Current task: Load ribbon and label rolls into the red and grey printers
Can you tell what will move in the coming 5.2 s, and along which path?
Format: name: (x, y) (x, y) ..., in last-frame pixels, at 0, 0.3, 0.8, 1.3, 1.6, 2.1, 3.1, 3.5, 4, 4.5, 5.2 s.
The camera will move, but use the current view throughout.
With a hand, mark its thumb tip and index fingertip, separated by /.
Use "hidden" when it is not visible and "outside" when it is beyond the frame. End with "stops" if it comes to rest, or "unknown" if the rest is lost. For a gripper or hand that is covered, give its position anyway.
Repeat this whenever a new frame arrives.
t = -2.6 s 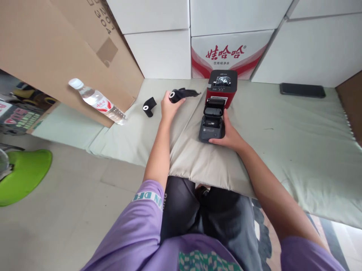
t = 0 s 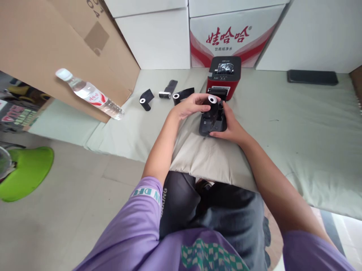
black ribbon roll with white core: (213, 105) (214, 113) (214, 111) (214, 113) (214, 113) hidden hidden hidden hidden hidden hidden
left hand: (216, 108)/(216, 104) (217, 117)/(217, 109) (215, 114)/(218, 109) (217, 110)/(214, 114) (209, 100)/(217, 109) (215, 139)/(223, 119) (206, 106)/(213, 106) (210, 119)/(215, 107) (212, 116)/(214, 107) (210, 114)/(213, 106) (199, 109)/(204, 102)
right hand: (210, 136)/(221, 99) (210, 136)/(223, 98) (210, 136)/(224, 97) (210, 136)/(224, 97) (226, 116)/(231, 88) (228, 109)/(222, 95) (217, 114)/(216, 103) unknown

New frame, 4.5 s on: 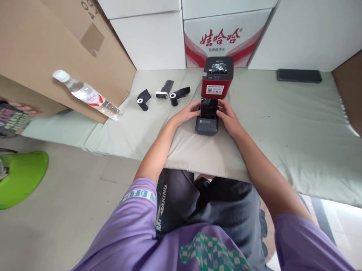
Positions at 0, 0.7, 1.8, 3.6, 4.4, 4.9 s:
small grey printer: (207, 121) (206, 118) (250, 85) (249, 91) stops
red printer with black lid: (217, 77) (217, 77) (217, 77) (213, 112) stops
left hand: (205, 113)/(209, 105) (195, 107)/(200, 101) (184, 95)/(184, 94) (197, 108)/(200, 96) (198, 116)/(202, 97) unknown
right hand: (214, 112)/(213, 100) (193, 126)/(220, 112) (240, 89)/(272, 74) (222, 118)/(232, 99) (223, 121)/(229, 97) (224, 119)/(230, 96)

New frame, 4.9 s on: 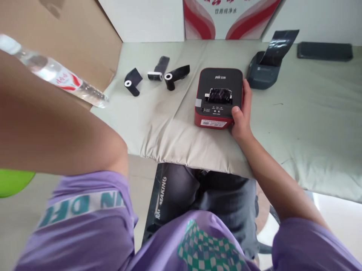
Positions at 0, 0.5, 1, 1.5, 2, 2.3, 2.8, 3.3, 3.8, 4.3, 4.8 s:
crinkled black ribbon roll: hidden hidden hidden (217, 87) (217, 87) (217, 94) (218, 99) (205, 39) (155, 45) (165, 56) (171, 64)
right hand: (232, 109)/(240, 77) (233, 111)/(240, 78) (231, 113)/(242, 79) (230, 113)/(242, 81) (230, 112)/(241, 81) (230, 112)/(240, 80) (231, 111)/(238, 80) (231, 111)/(239, 80) (230, 111)/(238, 81) (228, 110)/(234, 83) (229, 110)/(234, 83)

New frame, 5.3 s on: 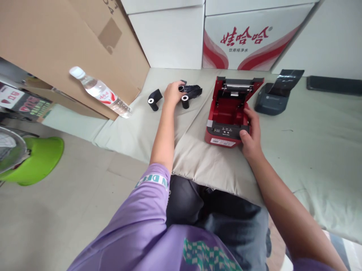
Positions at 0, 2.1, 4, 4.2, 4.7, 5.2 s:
black roll with white ends: (154, 101) (234, 107) (231, 122) (231, 123) hidden hidden
left hand: (185, 94)/(186, 85) (233, 109)/(238, 101) (227, 121)/(224, 121) (227, 122)/(222, 119) (213, 109)/(219, 98) (214, 112)/(220, 100)

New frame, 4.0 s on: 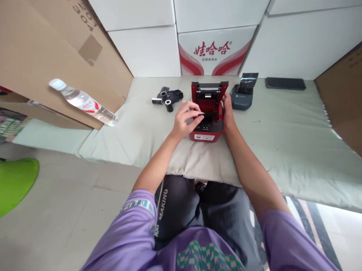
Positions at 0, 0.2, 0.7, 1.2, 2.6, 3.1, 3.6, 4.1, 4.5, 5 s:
small grey printer: (242, 98) (242, 98) (242, 98) (242, 98) (242, 98) (242, 98) (240, 103) (200, 123) stops
red printer with black lid: (208, 117) (208, 119) (207, 119) (207, 119) (208, 86) stops
left hand: (204, 117)/(203, 118) (204, 119)/(202, 117) (191, 109)/(196, 100) (194, 112)/(199, 102) (199, 81)/(204, 79) (216, 103)/(217, 99) (232, 105)/(234, 97) (195, 129)/(195, 118) (192, 112)/(197, 107) (189, 116)/(192, 113)
right hand: (223, 99)/(213, 90) (230, 99)/(220, 94) (222, 106)/(220, 97) (218, 111)/(213, 99) (205, 94)/(214, 80) (247, 105)/(258, 96) (232, 112)/(247, 95) (195, 133)/(206, 115) (199, 131)/(211, 112) (199, 131)/(208, 111)

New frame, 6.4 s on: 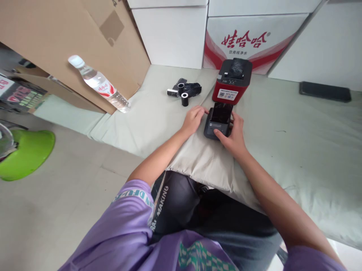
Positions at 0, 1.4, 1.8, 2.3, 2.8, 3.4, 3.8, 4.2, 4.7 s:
black ribbon roll with white core: hidden (220, 115) (221, 116) (219, 115) (222, 116) (225, 100) (183, 94) (153, 91) (160, 91)
left hand: (202, 107)/(209, 114) (215, 106)/(221, 106) (217, 119)/(222, 117) (216, 117)/(221, 114) (218, 119)/(222, 116) (220, 104)/(227, 95) unknown
right hand: (213, 132)/(229, 110) (218, 132)/(218, 122) (223, 132)/(222, 119) (221, 132)/(232, 110) (211, 138)/(234, 105) (214, 140)/(233, 105) stops

